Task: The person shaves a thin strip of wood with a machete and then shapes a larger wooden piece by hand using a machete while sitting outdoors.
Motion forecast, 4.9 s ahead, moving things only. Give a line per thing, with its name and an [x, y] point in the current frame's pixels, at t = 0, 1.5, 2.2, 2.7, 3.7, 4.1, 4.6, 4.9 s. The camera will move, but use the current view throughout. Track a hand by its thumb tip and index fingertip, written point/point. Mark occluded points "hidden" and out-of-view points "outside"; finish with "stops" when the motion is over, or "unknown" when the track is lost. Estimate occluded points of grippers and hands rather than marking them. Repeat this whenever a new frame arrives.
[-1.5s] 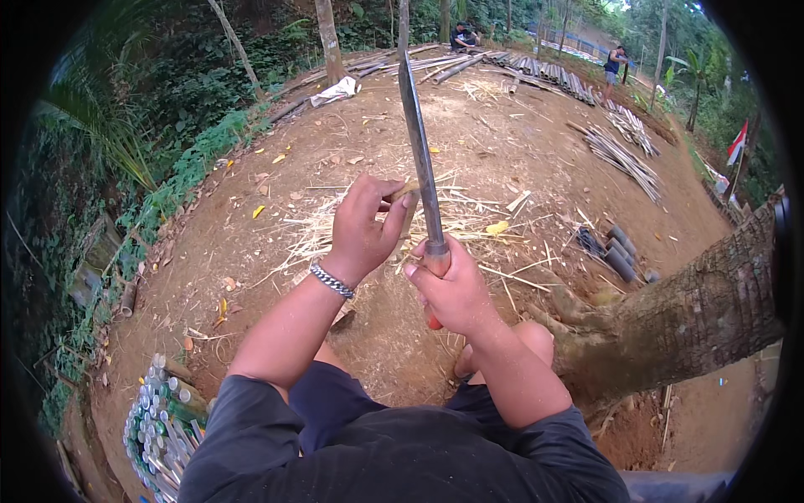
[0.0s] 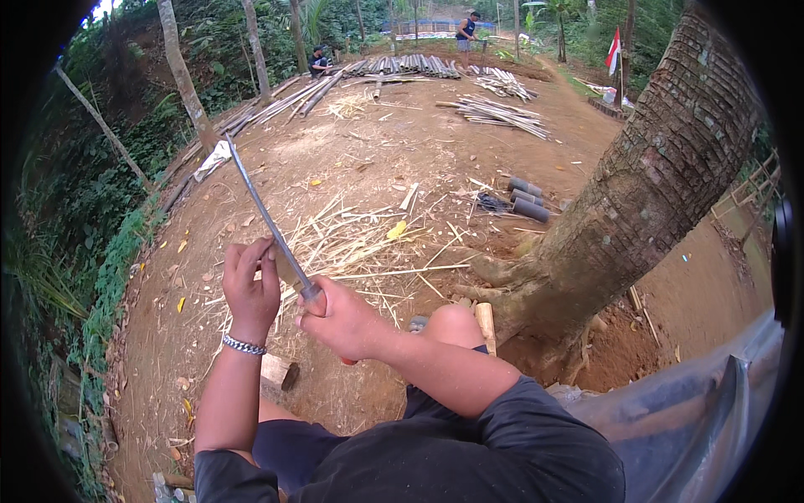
machete with reddish handle: [281, 245] [313, 222] [308, 236] [299, 200] [299, 249] [302, 225] [325, 211] [297, 224]
bamboo slat with dark outer skin: [284, 267] [302, 249] [286, 256] [283, 248] [276, 258] [290, 242] [301, 231] [280, 241]
left hand: [270, 251]/[269, 240] [312, 116]/[314, 22] [347, 204]/[366, 151] [351, 119]/[345, 45] [308, 192]/[304, 130] [251, 193]/[266, 152] [265, 187]/[256, 179] [239, 206]/[228, 198]
right hand: [299, 317]/[306, 300] [326, 300]/[328, 288] [325, 298]/[326, 290] [330, 291]/[332, 285] [323, 304]/[328, 299] [343, 284]/[346, 277] [365, 247]/[367, 239] [342, 267]/[343, 259]

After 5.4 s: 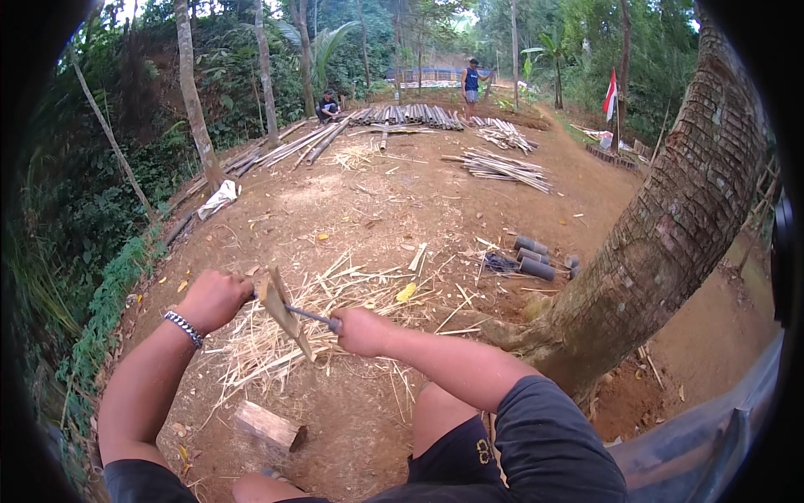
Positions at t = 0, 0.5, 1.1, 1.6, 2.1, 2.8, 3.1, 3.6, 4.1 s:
machete with reddish handle: [305, 313] [304, 286] [308, 291] [309, 320] [304, 331] [319, 328] [314, 309] [289, 285] [322, 330]
bamboo slat with dark outer skin: [285, 317] [286, 293] [296, 299] [297, 312] [285, 305] [299, 317] [299, 313] [269, 316] [275, 314]
thin bamboo strip: hidden [283, 258] [284, 264] [286, 269] [281, 272] [278, 285] [276, 291] [274, 300] [286, 287]
left hand: [243, 298]/[238, 294] [280, 265]/[266, 229] [286, 227]/[279, 235] [275, 229]/[270, 239] [271, 238]/[266, 245] [296, 237]/[290, 242] [298, 234]/[293, 239] [270, 221]/[268, 224] [289, 212]/[291, 212]
right hand: [342, 335]/[338, 329] [330, 311]/[333, 307] [331, 325]/[330, 314] [320, 359]/[320, 344] [315, 374]/[318, 357] [332, 378]/[341, 359] [325, 361]/[332, 344] [291, 331]/[299, 322] [337, 350]/[342, 349]

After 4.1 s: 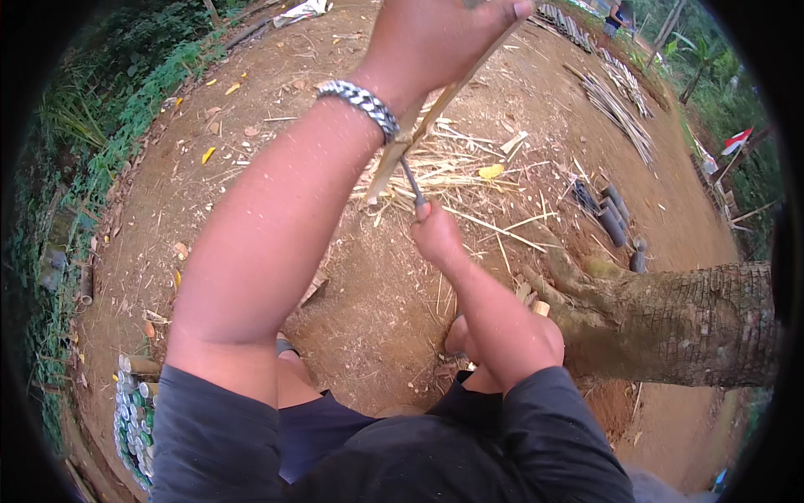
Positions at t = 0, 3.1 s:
machete with reddish handle: [411, 180] [379, 198]
right hand: [420, 214]/[425, 213] [384, 224]/[387, 226]

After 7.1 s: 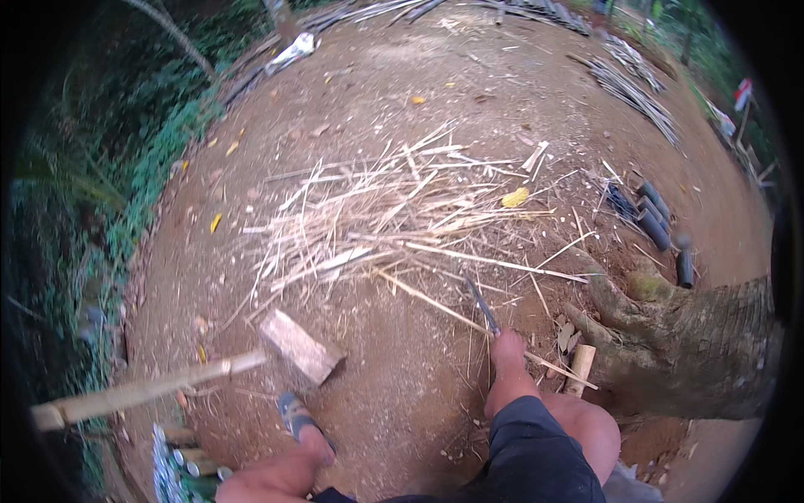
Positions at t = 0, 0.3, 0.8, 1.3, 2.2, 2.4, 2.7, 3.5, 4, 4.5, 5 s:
machete with reddish handle: [485, 308] [477, 317] [501, 320] [425, 207] [340, 356] [384, 373] [399, 371] [321, 415] [388, 391] [398, 390] [406, 387]
bamboo slat with dark outer skin: hidden hidden hidden [142, 452] [116, 498] [142, 488] [192, 463] [211, 470] [210, 461] [211, 456] [209, 451]
thin bamboo strip: [484, 331] [517, 359] [585, 332] [551, 198] [411, 219] [380, 225] stops
right hand: [497, 336]/[502, 335] [496, 340]/[500, 339] [535, 327]/[536, 324] [470, 216]/[476, 209] [413, 420]/[421, 400] [422, 431]/[428, 410] [417, 412]/[428, 395] [370, 433]/[370, 424] [403, 421]/[403, 414] [419, 418]/[419, 413] [427, 412]/[432, 410]

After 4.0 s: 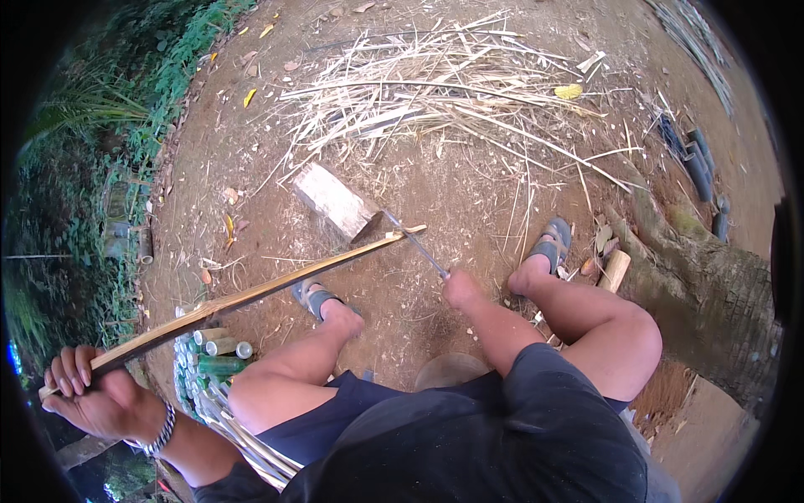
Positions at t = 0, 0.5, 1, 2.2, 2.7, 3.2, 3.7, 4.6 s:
machete with reddish handle: [423, 251] [434, 254] [441, 254] [474, 207] [487, 225] [448, 226] [401, 229] [219, 318]
bamboo slat with dark outer skin: [224, 307] [226, 306] [225, 300] [190, 273] [194, 279] [160, 325] [130, 352] [164, 397]
left hand: [49, 402]/[58, 391] [54, 393]/[64, 385] [52, 377]/[61, 370] [31, 276]/[38, 232] [42, 289]/[52, 248] [40, 376]/[40, 347] unknown
right hand: [435, 286]/[436, 279] [452, 287]/[451, 282] [459, 284]/[464, 283] [468, 259]/[477, 257] [475, 268]/[483, 268] [445, 271]/[451, 271] [403, 275]/[412, 270] [288, 351]/[288, 333]

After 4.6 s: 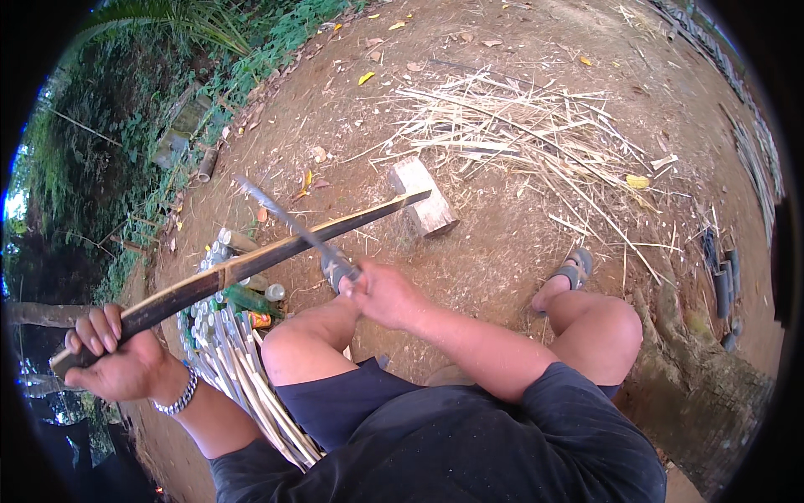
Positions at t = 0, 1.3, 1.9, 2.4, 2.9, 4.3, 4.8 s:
machete with reddish handle: [308, 235] [396, 225] [361, 241] [373, 208] [399, 206] [354, 215] [298, 244]
bamboo slat with dark outer skin: [232, 270] [243, 309] [243, 272] [254, 252] [254, 248] [227, 254] [230, 278]
left hand: [66, 386]/[81, 348] [99, 433]/[110, 396] [57, 359]/[80, 348] [48, 315]/[67, 318] [57, 305]/[69, 322] [76, 360]/[90, 307] [89, 398]/[105, 348]
right hand: [359, 291]/[365, 276] [413, 270]/[414, 264] [418, 255]/[420, 251] [408, 251]/[410, 247] [429, 241]/[431, 240] [388, 265]/[393, 258] [350, 287]/[355, 277]

